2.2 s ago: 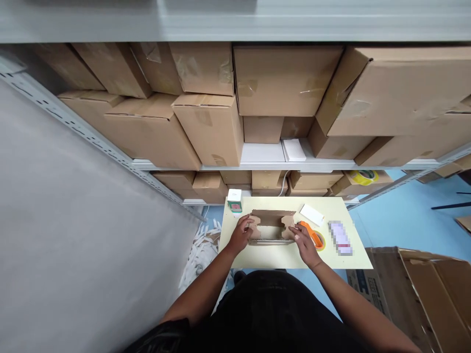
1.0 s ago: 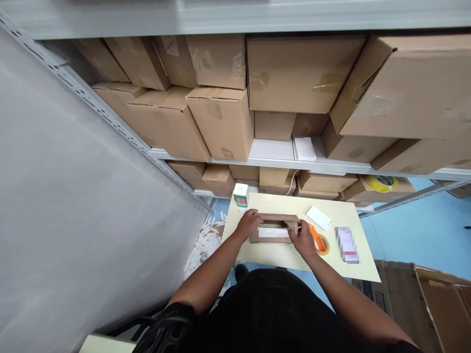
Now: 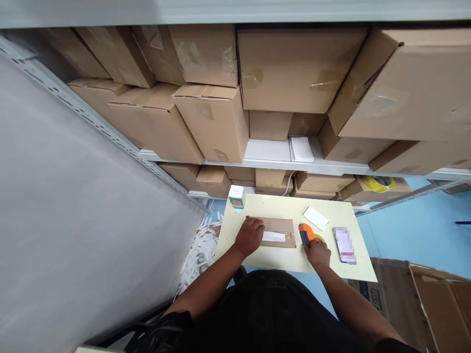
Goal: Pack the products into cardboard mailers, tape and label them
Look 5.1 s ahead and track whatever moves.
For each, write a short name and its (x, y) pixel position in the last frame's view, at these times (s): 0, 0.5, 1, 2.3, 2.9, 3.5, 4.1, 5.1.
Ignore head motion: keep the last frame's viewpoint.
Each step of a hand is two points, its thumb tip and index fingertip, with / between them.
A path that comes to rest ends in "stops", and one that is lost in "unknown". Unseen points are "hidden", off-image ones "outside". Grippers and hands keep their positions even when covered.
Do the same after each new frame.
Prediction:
brown cardboard mailer box: (272, 232) (271, 233) (270, 236) (268, 237) (269, 237) (270, 238) (274, 239) (276, 244)
orange and blue tape dispenser: (310, 237) (297, 228) (277, 230) (271, 226) (269, 226) (268, 226) (273, 228) (276, 232)
left hand: (263, 231)/(267, 231) (262, 229)/(264, 232) (253, 229)/(259, 224) (258, 222)/(257, 224) (255, 222)/(256, 223) (242, 228)/(242, 230) (242, 238)/(242, 242) (254, 254)/(249, 239)
right hand: (304, 244)/(309, 245) (299, 228)/(302, 236) (275, 229)/(282, 231) (272, 226)/(281, 226) (271, 231)/(277, 230) (270, 230)/(279, 228) (274, 231)/(283, 229) (276, 235)/(284, 232)

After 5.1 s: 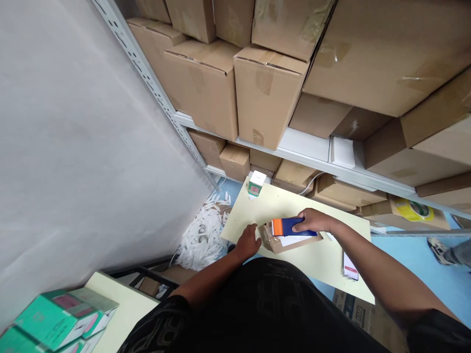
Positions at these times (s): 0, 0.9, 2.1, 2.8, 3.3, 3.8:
brown cardboard mailer box: (289, 239) (293, 234) (297, 228) (294, 229) stops
orange and blue tape dispenser: (293, 227) (293, 224) (309, 223) (303, 223) (302, 221) (301, 226)
left hand: (261, 241)/(259, 226) (274, 244)/(277, 214) (274, 233)/(283, 208) (271, 234)/(277, 215) (275, 212)/(269, 213) (272, 213)/(271, 217)
right hand: (293, 231)/(300, 230) (294, 228)/(299, 228) (309, 225)/(315, 229) (302, 225)/(311, 228) (297, 224)/(307, 226) (299, 229)/(308, 230)

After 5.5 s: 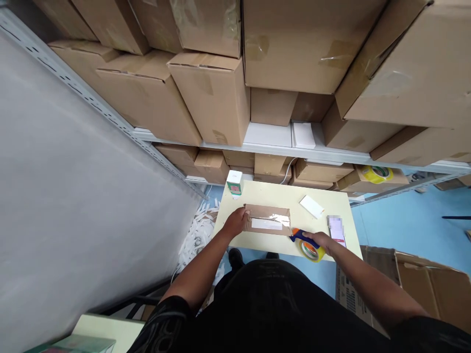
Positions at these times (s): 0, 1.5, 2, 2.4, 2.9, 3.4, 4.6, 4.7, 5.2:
brown cardboard mailer box: (267, 220) (271, 220) (274, 210) (272, 217) (271, 217) (266, 227) outside outside outside
orange and blue tape dispenser: (308, 244) (307, 227) stops
left hand: (248, 211)/(247, 217) (249, 214)/(250, 217) (252, 215)/(251, 213) (251, 224)/(250, 217) (248, 217)/(249, 215) (249, 240)/(247, 236) outside outside outside

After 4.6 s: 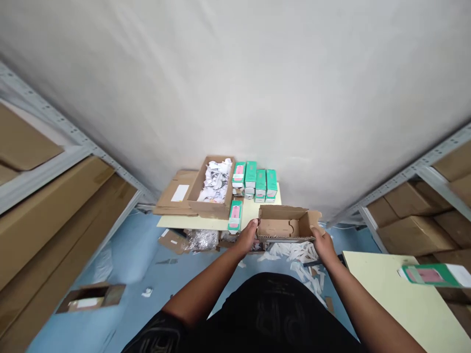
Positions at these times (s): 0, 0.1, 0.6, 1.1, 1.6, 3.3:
brown cardboard mailer box: (285, 224) (278, 217) (260, 207) (255, 205) (253, 203) (295, 217)
crumpled white paper wad: hidden hidden hidden hidden (208, 175) (282, 214)
left hand: (256, 219)/(262, 221) (245, 215)/(251, 219) (219, 194)/(218, 194) (213, 179)/(205, 174) (202, 178)/(203, 175) (278, 200)/(279, 197)
right hand: (312, 226)/(308, 226) (302, 216)/(299, 217) (278, 196)/(276, 200) (271, 194)/(270, 200) (269, 195)/(268, 200) (325, 233)/(317, 233)

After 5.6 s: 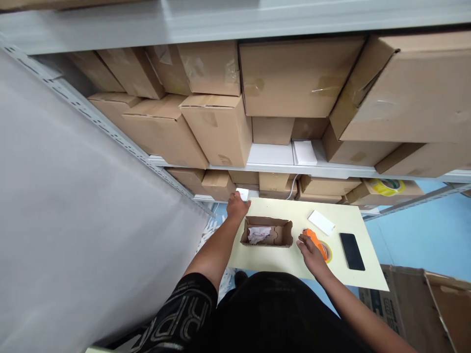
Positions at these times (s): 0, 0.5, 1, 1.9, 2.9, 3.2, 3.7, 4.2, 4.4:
brown cardboard mailer box: (267, 232) (267, 232) (267, 232) (267, 232) (265, 236) (264, 235) (266, 233) (240, 235) (228, 242)
green and white product box: (241, 198) (232, 200) (249, 220) (265, 236) (263, 237) (263, 237) (264, 236) (238, 239) (224, 246)
left hand: (249, 201)/(241, 195) (225, 197)/(217, 197) (228, 219)/(224, 218) (245, 233)/(246, 236) (244, 239)/(244, 236) (236, 241)/(237, 235) (244, 245)/(245, 240) (217, 254)/(219, 246) (201, 266)/(206, 260)
right hand: (297, 242)/(297, 236) (302, 247)/(302, 243) (281, 228)/(280, 224) unknown

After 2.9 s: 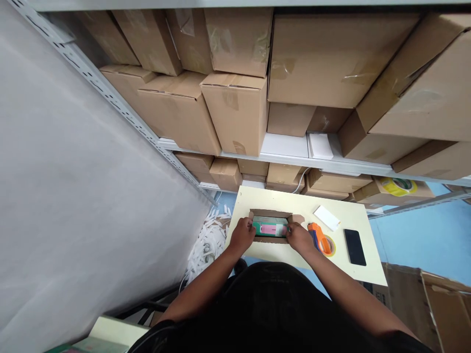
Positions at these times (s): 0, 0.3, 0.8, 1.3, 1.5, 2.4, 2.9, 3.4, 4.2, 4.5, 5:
brown cardboard mailer box: (272, 227) (270, 225) (271, 224) (247, 224) (235, 229) (179, 334) outside outside outside outside outside
green and white product box: (270, 227) (270, 227) (270, 226) (245, 227) (232, 233) (182, 343) outside outside outside outside outside
left hand: (252, 228)/(252, 225) (244, 229)/(244, 224) (250, 233)/(251, 229) (224, 240)/(227, 233) (209, 250)/(214, 245) outside outside outside unknown
right hand: (286, 232)/(285, 229) (298, 231)/(299, 228) (288, 231)/(287, 232) (266, 230)/(267, 226) (254, 230)/(255, 228) unknown

